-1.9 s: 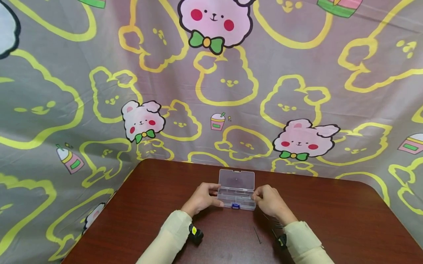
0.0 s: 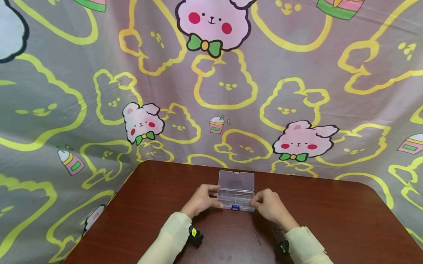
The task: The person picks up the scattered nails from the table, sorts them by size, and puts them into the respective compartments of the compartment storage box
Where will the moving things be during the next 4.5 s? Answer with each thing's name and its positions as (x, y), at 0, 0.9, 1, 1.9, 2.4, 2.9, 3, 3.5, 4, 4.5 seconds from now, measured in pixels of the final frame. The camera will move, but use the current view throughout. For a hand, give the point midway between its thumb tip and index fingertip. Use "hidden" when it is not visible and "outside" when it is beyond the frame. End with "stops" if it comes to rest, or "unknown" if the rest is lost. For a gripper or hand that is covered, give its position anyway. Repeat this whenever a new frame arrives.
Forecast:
thin silver metal nail: (256, 235) (256, 235) (256, 235) (254, 236) (255, 236) (253, 235) (253, 235) (252, 229) (253, 224) (251, 219)
right hand: (251, 206) (258, 225) (258, 229) (259, 248) (259, 246) (263, 246) (262, 245) (260, 233) (262, 226) (259, 221)

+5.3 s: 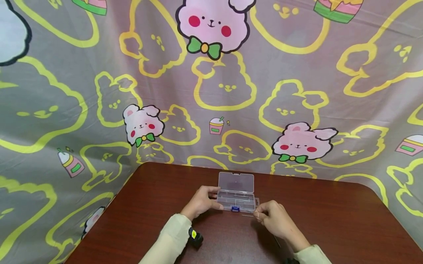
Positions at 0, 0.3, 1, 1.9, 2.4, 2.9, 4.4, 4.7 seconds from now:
thin silver metal nail: (248, 216) (248, 214) (247, 209) (246, 205) (246, 205) (245, 205) hidden hidden
right hand: (256, 217) (255, 215) (256, 213) (254, 209) (254, 207) (254, 206) (259, 209) (261, 214)

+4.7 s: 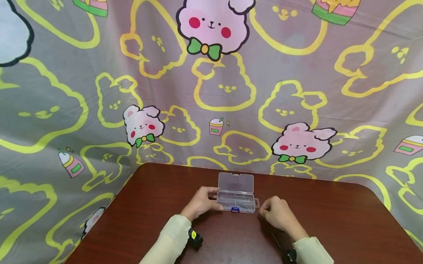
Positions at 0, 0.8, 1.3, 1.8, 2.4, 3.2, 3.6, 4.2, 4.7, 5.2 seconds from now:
thin silver metal nail: (276, 239) (276, 239) (276, 239) (274, 237) (274, 237) (273, 231) (270, 228) (265, 221) (262, 215) (260, 212)
right hand: (261, 214) (269, 226) (274, 235) (276, 242) (280, 246) (280, 239) (278, 232) (273, 223) (268, 217) (265, 213)

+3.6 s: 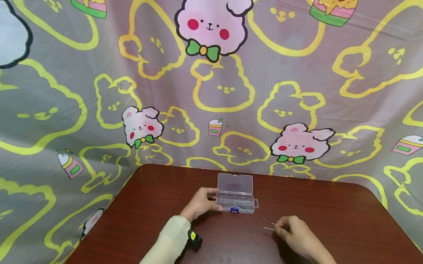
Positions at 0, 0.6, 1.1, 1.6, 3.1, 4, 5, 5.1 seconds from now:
thin silver metal nail: (269, 228) (264, 221) (261, 216) (259, 213) (250, 204) (245, 204) stops
right hand: (277, 233) (272, 224) (267, 218) (264, 213) (256, 205) (254, 204) (265, 211) (265, 211)

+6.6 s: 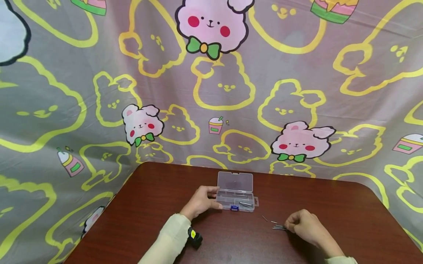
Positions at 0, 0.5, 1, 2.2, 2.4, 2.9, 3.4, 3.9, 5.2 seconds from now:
thin silver metal nail: (279, 226) (282, 225) (282, 224) (272, 213) (270, 212) (264, 208) (260, 205) (253, 203) (245, 202)
thin silver metal nail: (279, 229) (281, 231) (288, 237) stops
right hand: (287, 228) (288, 231) (288, 231) (280, 216) (276, 213) (270, 209) (265, 207) (260, 204) (253, 205)

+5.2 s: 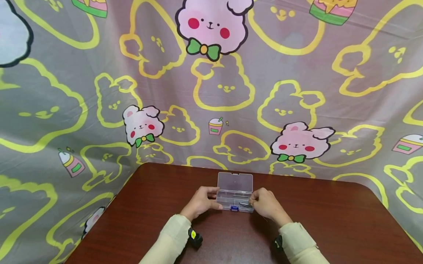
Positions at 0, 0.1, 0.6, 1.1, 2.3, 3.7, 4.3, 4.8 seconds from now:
thin silver metal nail: (287, 237) (287, 237) (287, 237) (287, 237) (288, 238) (285, 230) (272, 222) (262, 212)
right hand: (253, 205) (252, 205) (256, 206) (268, 213) (286, 231) (280, 222) (276, 220) (270, 215)

